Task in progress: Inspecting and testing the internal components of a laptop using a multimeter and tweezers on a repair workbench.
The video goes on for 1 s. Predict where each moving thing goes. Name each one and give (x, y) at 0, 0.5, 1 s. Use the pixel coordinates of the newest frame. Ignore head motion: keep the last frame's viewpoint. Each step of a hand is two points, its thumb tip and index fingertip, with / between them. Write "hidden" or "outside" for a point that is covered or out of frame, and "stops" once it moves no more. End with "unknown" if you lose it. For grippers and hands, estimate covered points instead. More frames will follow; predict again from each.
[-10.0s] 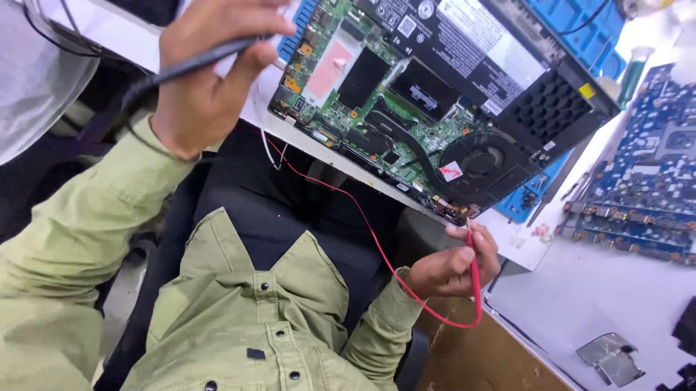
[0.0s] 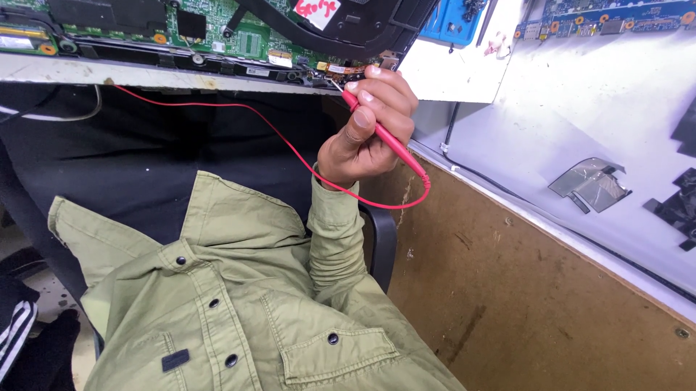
red multimeter probe: (385, 136) (389, 141) (392, 151)

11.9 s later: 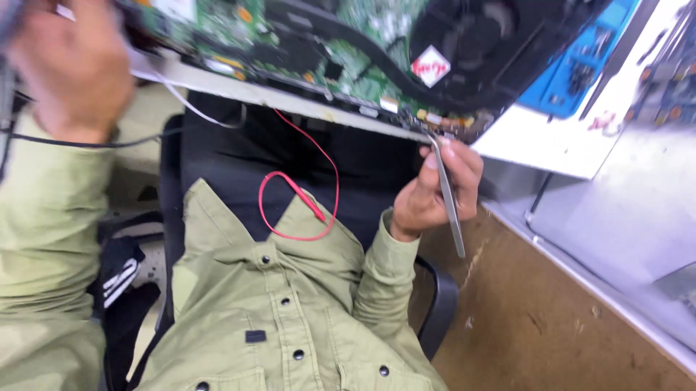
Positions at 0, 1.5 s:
curved metal tweezers: (448, 195) (462, 202)
left hand: outside/(77, 23) outside
right hand: (438, 160)/(444, 153) (445, 150)/(446, 135)

